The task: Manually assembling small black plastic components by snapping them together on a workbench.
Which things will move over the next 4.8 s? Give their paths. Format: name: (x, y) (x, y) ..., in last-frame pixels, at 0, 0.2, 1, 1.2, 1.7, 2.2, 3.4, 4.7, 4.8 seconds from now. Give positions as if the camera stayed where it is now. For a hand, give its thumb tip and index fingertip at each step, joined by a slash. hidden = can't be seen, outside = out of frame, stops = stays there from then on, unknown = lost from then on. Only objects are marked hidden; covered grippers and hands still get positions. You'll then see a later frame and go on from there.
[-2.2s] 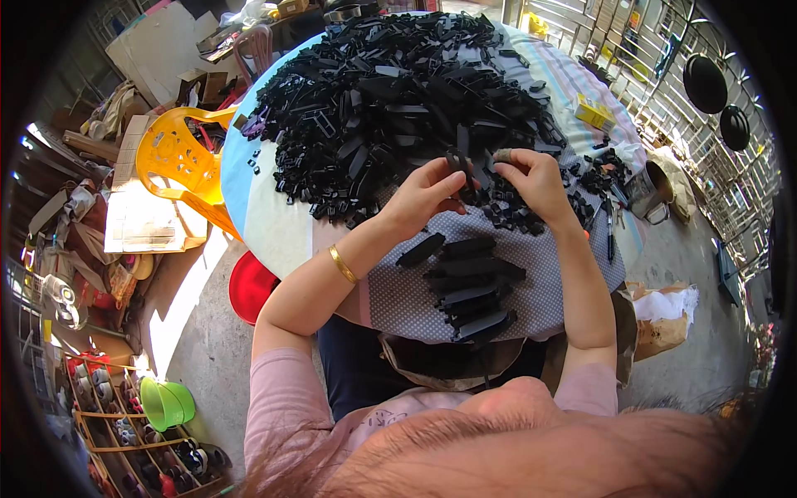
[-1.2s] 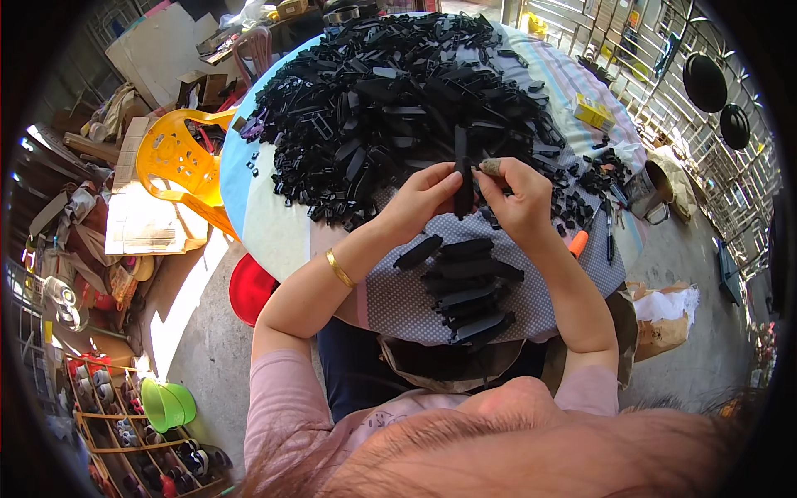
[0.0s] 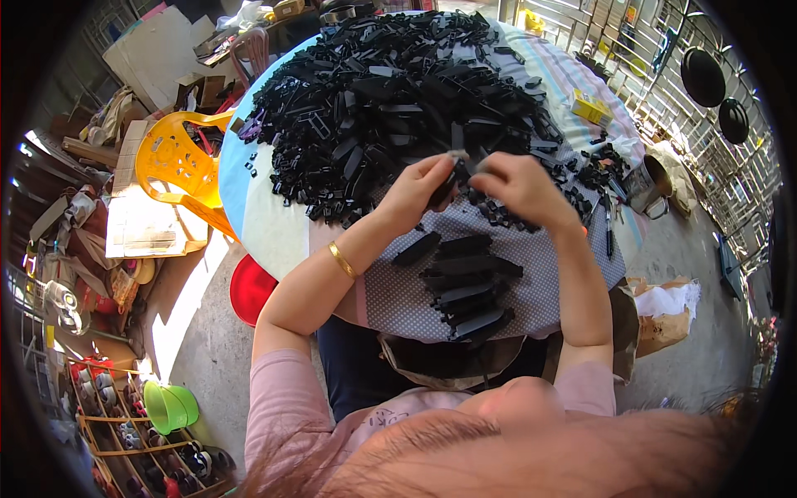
left hand: (449, 157)/(466, 162) (435, 150)/(456, 160) (444, 163)/(460, 166) (444, 158)/(459, 158) (450, 162)/(456, 158) (453, 166)/(448, 161) (450, 162)/(450, 161) (444, 158)/(459, 157) (446, 158)/(457, 156)
right hand: (486, 177)/(492, 173) (526, 160)/(528, 156) (481, 179)/(478, 161) (473, 180)/(470, 163) (468, 188)/(467, 171) (462, 192)/(462, 177) (470, 186)/(464, 170) (475, 177)/(479, 170) (473, 182)/(478, 172)

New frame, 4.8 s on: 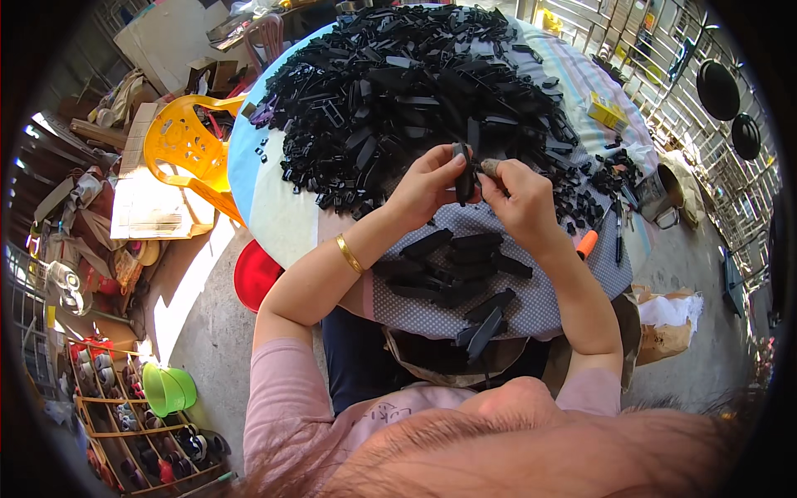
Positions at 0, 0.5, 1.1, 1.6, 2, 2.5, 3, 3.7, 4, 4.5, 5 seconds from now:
long black plastic clip: (464, 176) (464, 195) (445, 264) (422, 334) (401, 390) (405, 382) (407, 377) hidden hidden hidden hidden
large bunch of black plastic clips: (471, 260) (471, 260) (471, 260) (471, 260) (471, 260) (471, 260) (471, 260) (471, 260) (471, 260) (421, 342) hidden
pair of black plastic clips: (406, 278) (406, 278) (406, 278) (406, 278) (406, 278) (406, 278) (406, 278) (406, 278) (406, 278) (406, 278) (405, 254)
brown paper bag: (455, 359) (455, 359) (455, 359) (455, 359) (455, 359) (446, 359) (443, 359) (434, 362) (445, 361) (432, 364) (446, 360)
left hand: (457, 154)/(467, 153) (466, 176)/(462, 170) (461, 158)/(448, 147) (477, 165)/(465, 163) (395, 406)/(411, 398) (411, 390)/(403, 387) (394, 382)/(415, 365) (455, 416)/(460, 405) (457, 410)/(466, 389) (455, 411)/(466, 398) (455, 412)/(464, 387)
right hand: (484, 180)/(488, 170) (469, 211)/(476, 208) (451, 226)/(452, 198) (471, 328)/(473, 268) (501, 334)/(500, 275) (485, 344)/(493, 289) (490, 332)/(506, 308) (458, 384)/(446, 372) (449, 303)/(457, 246) (448, 383)/(444, 364) (394, 316)/(391, 258)

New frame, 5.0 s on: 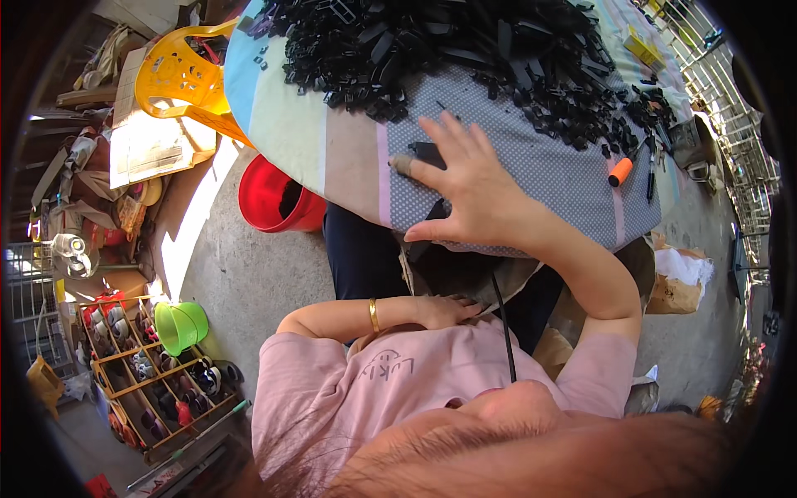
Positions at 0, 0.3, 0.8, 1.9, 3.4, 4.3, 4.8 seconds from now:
long black plastic clip: hidden hidden hidden (487, 55) (509, 92) stops
pair of black plastic clips: (427, 154) (428, 238) hidden hidden hidden hidden hidden
brown paper bag: (462, 276) (453, 279) (446, 279) (480, 275) stops
left hand: (469, 333)/(479, 307) (468, 333)/(480, 306) (467, 328)/(476, 304) (493, 41)/(499, 38) (501, 62)/(521, 67) (496, 68)/(516, 85) (505, 67)/(520, 79)
right hand: (414, 223)/(413, 157) (438, 269)/(426, 249) (456, 277)/(456, 266) (538, 75)/(539, 68) (525, 79)/(530, 75) (528, 81)/(535, 84) (526, 78)/(532, 79)

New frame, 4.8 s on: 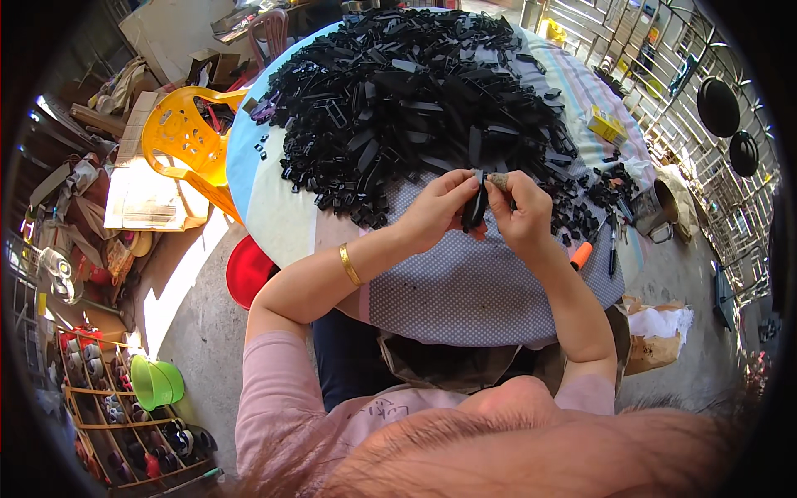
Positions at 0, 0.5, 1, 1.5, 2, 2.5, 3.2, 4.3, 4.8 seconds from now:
long black plastic clip: (474, 205) (471, 207) (472, 206) (476, 200) (477, 198) (457, 198) (462, 190) (465, 197) (478, 287)
left hand: (471, 177)/(486, 184) (471, 179)/(486, 187) (470, 179)/(481, 180) (474, 186)/(473, 183) (473, 194)/(472, 194) (462, 169)/(478, 187) (457, 163)/(474, 174) (473, 185)/(462, 178) (479, 242)/(476, 223)
right hand: (489, 186)/(494, 186) (493, 183)/(501, 184) (485, 193)/(495, 193) (481, 198)/(493, 200) (481, 214)/(487, 214) (553, 185)/(549, 177) (493, 181)/(490, 169) (481, 222)/(488, 217) (516, 212)/(522, 205)

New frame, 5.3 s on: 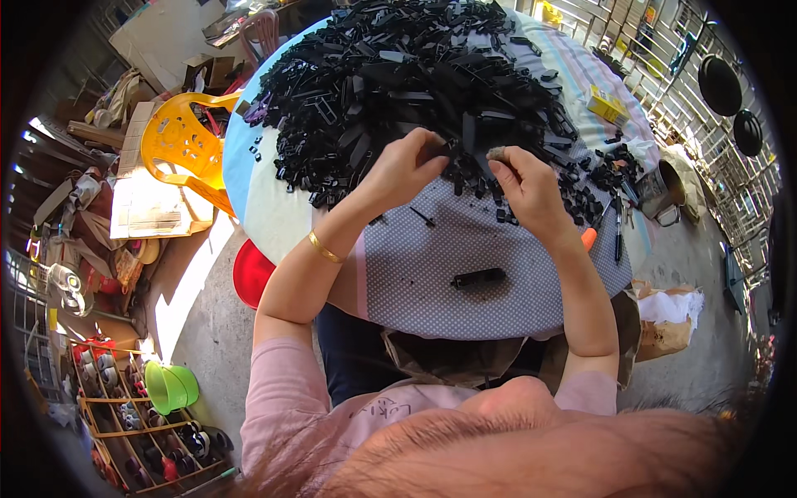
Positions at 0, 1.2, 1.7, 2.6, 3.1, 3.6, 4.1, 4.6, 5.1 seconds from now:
long black plastic clip: (435, 152) (462, 194) (466, 198) (452, 195) (455, 194) (458, 185) (462, 189) (452, 198) (486, 230)
left hand: (441, 162)/(437, 148) (466, 176)/(470, 172) (470, 184)/(467, 188) (454, 165)/(473, 183) (455, 167)/(472, 177) (456, 161)/(467, 162) (460, 165)/(466, 164) (462, 167)/(456, 167) (497, 249)/(485, 222)
right hand: (496, 166)/(496, 157) (480, 183)/(486, 181) (479, 199)/(483, 198) (524, 175)/(525, 166) (532, 172)/(537, 164) (479, 184)/(482, 167) (479, 188)/(478, 178) (461, 216)/(469, 213) (513, 160)/(524, 148)

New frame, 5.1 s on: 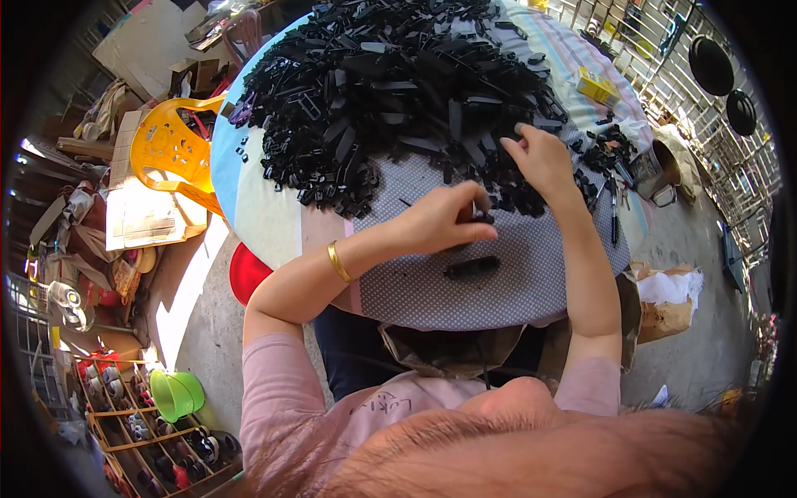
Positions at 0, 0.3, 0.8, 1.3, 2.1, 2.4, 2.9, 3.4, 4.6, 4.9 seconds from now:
long black plastic clip: (472, 268) (478, 269) (453, 225) (452, 234) (482, 280) stops
long black plastic clip: (478, 217) (474, 258) (470, 213) (469, 215) (473, 266) stops
long black plastic clip: hidden (509, 129) (509, 119) (494, 125) (486, 200) (464, 180) (457, 186) (456, 177) (443, 178) (441, 176)
left hand: (489, 235)/(477, 208) (480, 285)/(490, 241) (461, 201)/(487, 195) (477, 235)/(487, 191) (469, 208)/(467, 173) (464, 189)/(470, 168) (462, 182)/(471, 168) (450, 159)/(465, 157) (447, 159)/(438, 151) (443, 148)/(444, 151)
right hand: (502, 144)/(513, 132) (508, 140)/(517, 119) (512, 130)/(515, 118) (500, 136)/(498, 122) (479, 187)/(476, 192) (519, 140)/(520, 143) (514, 165)/(516, 156) (486, 149)/(478, 133) (450, 200)/(458, 192) (489, 161)/(485, 150)

